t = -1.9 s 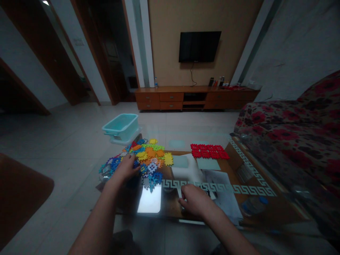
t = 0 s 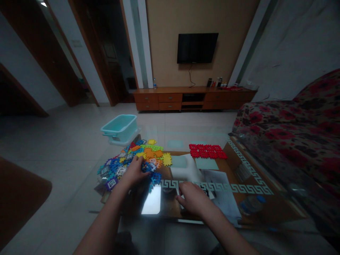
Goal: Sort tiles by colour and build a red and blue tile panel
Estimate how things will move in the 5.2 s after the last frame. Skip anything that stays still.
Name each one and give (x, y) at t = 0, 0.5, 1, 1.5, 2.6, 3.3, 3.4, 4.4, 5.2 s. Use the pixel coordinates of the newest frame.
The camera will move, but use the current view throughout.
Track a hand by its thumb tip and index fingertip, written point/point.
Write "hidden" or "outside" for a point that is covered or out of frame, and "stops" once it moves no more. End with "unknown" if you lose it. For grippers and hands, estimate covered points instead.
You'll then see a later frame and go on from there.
blue square tile: hidden (167, 173) (164, 166) (169, 165) (171, 165) (177, 168) (178, 168) (175, 171) (176, 172)
blue square tile: hidden (173, 172) (189, 166) (188, 164) (186, 166) (182, 168) (181, 168) (177, 170) (178, 172)
left hand: (149, 172)/(146, 164) (176, 182)/(171, 168) (176, 170)/(168, 161) (174, 165)/(171, 162) (172, 164)/(169, 160) (175, 166)/(174, 160) (176, 167)/(176, 160) (176, 167)/(174, 165) (178, 169)/(175, 167)
right hand: (180, 196)/(181, 195) (174, 173)/(177, 174) (189, 161)/(190, 161) (189, 160)/(188, 160) (187, 162)/(186, 159) (184, 165)/(186, 160) (184, 165)/(185, 159) (179, 172)/(178, 160) (179, 181)/(176, 165)

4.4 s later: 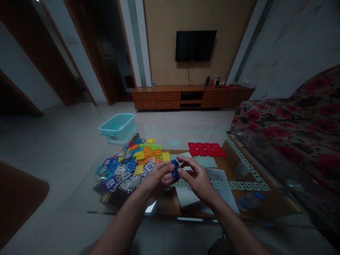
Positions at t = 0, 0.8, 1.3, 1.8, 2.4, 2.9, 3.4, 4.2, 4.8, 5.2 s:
blue square tile: (174, 169) (175, 171) (174, 173) (173, 175) (173, 175) (169, 167) (169, 166) (170, 166) (171, 165) (176, 160)
blue square tile: (176, 169) (177, 171) (176, 173) (176, 175) (176, 175) (170, 168) (171, 166) (171, 166) (172, 166) (176, 161)
left hand: (175, 166)/(173, 163) (177, 167)/(174, 166) (173, 162)/(176, 165) (174, 164)/(176, 167) (175, 164)/(179, 168) (169, 157)/(169, 162) (169, 158)/(164, 157) (170, 159)/(164, 157) (169, 158)/(166, 157) (169, 160)/(171, 161)
right hand: (179, 170)/(177, 158) (179, 180)/(176, 164) (178, 183)/(174, 166) (178, 183)/(173, 167) (178, 184)/(173, 167) (172, 178)/(177, 164) (171, 174)/(171, 171) (172, 173)/(170, 171) (173, 172)/(172, 171) (182, 171)/(183, 164)

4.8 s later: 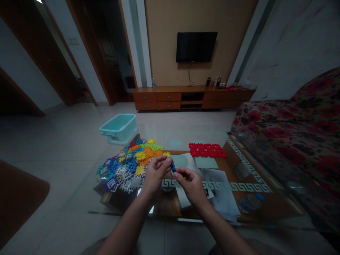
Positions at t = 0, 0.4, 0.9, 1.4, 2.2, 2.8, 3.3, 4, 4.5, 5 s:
blue square tile: (172, 166) (177, 161) (179, 160) (178, 161) (177, 162) (177, 163) (176, 163) (177, 165) (178, 166) (179, 168)
blue square tile: (173, 166) (178, 161) (179, 160) (178, 161) (177, 162) (177, 163) (176, 163) (178, 165) (179, 167) (180, 169)
left hand: (171, 159)/(167, 158) (170, 161)/(172, 162) (173, 170)/(174, 168) (171, 168)/(173, 168) (170, 168)/(171, 170) (169, 169)/(170, 166) (169, 169)/(168, 168) (174, 171)/(173, 175) (176, 172)/(175, 179) (178, 176)/(177, 180)
right hand: (174, 173)/(173, 172) (183, 172)/(185, 165) (184, 171)/(187, 166) (184, 172)/(186, 167) (182, 172)/(185, 167) stops

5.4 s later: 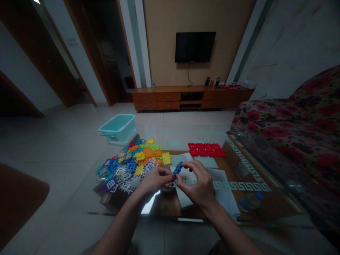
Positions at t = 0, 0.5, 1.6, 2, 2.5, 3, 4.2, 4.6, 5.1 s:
blue square tile: (178, 169) (178, 169) (195, 163) stops
blue square tile: (179, 169) (179, 169) (195, 163) stops
left hand: (177, 177)/(176, 181) (177, 176)/(176, 179) (188, 162)/(189, 164) (190, 161)/(191, 162) stops
right hand: (182, 174)/(182, 166) (182, 173)/(183, 167) (174, 197)/(176, 194) (177, 192)/(177, 190) (177, 192)/(176, 189) (178, 191)/(176, 188) (175, 193)/(175, 190) stops

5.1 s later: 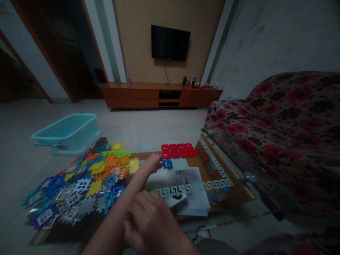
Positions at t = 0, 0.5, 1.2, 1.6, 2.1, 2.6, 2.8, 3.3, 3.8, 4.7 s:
left hand: (161, 164)/(162, 165) (161, 165)/(163, 165) (161, 165)/(162, 165) (161, 165)/(162, 165) (161, 165)/(162, 165) (161, 164)/(162, 165) (161, 165)/(162, 165) (158, 165)/(160, 164) (128, 164)/(129, 155) unknown

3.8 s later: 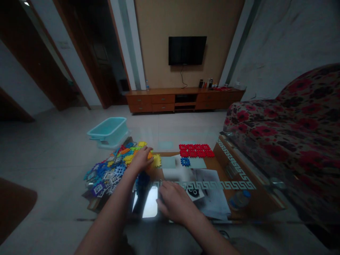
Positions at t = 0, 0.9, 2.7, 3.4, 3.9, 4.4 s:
right hand: (160, 199)/(160, 197) (162, 198)/(162, 197) (162, 190)/(162, 190) (165, 171)/(166, 170) (167, 169)/(167, 168) (167, 169)/(168, 168)

